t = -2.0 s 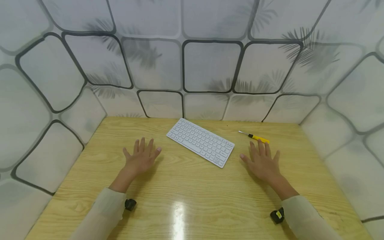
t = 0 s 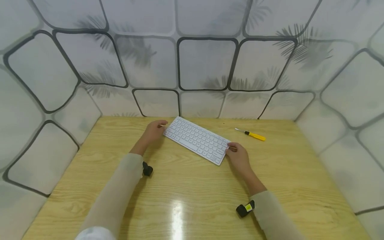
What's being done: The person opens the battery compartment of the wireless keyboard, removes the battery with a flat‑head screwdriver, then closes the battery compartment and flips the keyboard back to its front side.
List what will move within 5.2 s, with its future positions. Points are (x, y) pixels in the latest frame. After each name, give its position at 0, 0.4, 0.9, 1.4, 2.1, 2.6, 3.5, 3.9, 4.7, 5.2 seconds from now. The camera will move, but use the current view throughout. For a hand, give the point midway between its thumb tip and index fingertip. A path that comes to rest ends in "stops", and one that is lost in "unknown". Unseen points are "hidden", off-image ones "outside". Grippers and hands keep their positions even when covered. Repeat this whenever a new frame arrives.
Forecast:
white wireless keyboard: (197, 141) (197, 141) (197, 140) (196, 140) (197, 142) (196, 144) (201, 152) (201, 154) (201, 159) (201, 160)
left hand: (166, 124) (167, 126) (168, 126) (169, 126) (167, 129) (166, 136) (167, 150) (166, 154) (167, 161) (166, 160)
right hand: (227, 147) (226, 148) (226, 148) (226, 148) (228, 148) (229, 148) (234, 148) (235, 149) (236, 153) (236, 153)

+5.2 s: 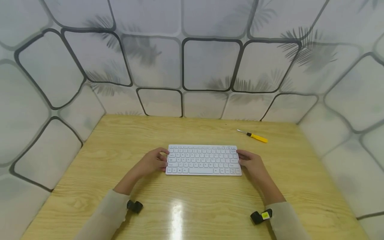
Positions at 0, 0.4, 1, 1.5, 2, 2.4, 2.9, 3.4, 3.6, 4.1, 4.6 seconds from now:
white wireless keyboard: (203, 160) (203, 160) (204, 159) (206, 155) (207, 153) (206, 151) (206, 148) (209, 142) (210, 140) (216, 137) (217, 137)
left hand: (168, 159) (169, 159) (169, 159) (172, 156) (212, 142) (229, 139) (236, 135) (236, 124) (234, 120) (226, 110) (221, 105)
right hand: (238, 155) (238, 155) (239, 153) (241, 146) (241, 142) (241, 140) (239, 135) (238, 124) (236, 120) (230, 112) (226, 111)

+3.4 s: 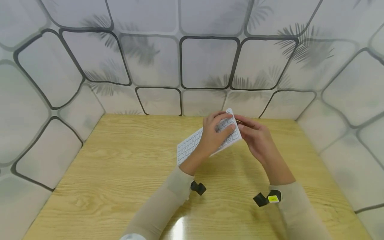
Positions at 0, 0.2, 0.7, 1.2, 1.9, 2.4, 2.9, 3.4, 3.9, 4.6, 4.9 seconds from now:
white wireless keyboard: (208, 140) (209, 138) (214, 135) (216, 135) (212, 134) (196, 136) (182, 138) (176, 143) (183, 148) (192, 153) (198, 154)
left hand: (234, 121) (232, 117) (224, 108) (219, 102) (212, 102) (185, 104) (162, 112) (149, 121) (152, 131) (161, 143) (166, 145)
right hand: (236, 121) (234, 118) (228, 110) (224, 109) (216, 113) (195, 131) (190, 144) (201, 153) (211, 153) (224, 152) (228, 151)

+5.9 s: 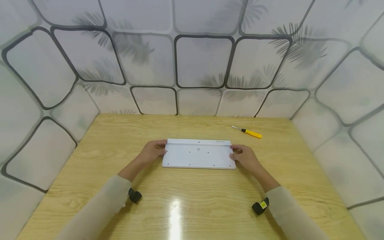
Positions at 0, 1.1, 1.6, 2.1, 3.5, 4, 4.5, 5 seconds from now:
left hand: (167, 145) (168, 144) (180, 136) (203, 137) (220, 143) stops
right hand: (230, 151) (227, 143) stops

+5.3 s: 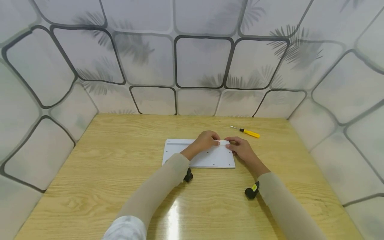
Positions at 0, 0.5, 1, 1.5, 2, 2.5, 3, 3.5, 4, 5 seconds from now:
small white battery cover: (220, 142) (220, 142) (220, 141) (221, 141) (220, 139) (207, 133) (190, 128) (184, 128) stops
left hand: (220, 141) (220, 141) (220, 141) (221, 140) (219, 138) (207, 132) (190, 127) (184, 126) (181, 126) (184, 125)

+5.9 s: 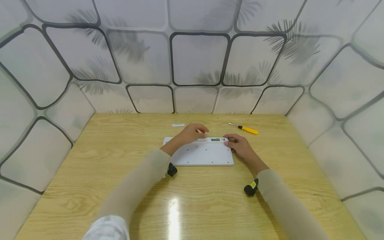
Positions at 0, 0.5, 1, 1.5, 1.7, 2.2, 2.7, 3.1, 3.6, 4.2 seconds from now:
right hand: (224, 139) (224, 139) (224, 139) (230, 133) (239, 127) (248, 128) (247, 129) (247, 130) (248, 130) (246, 127)

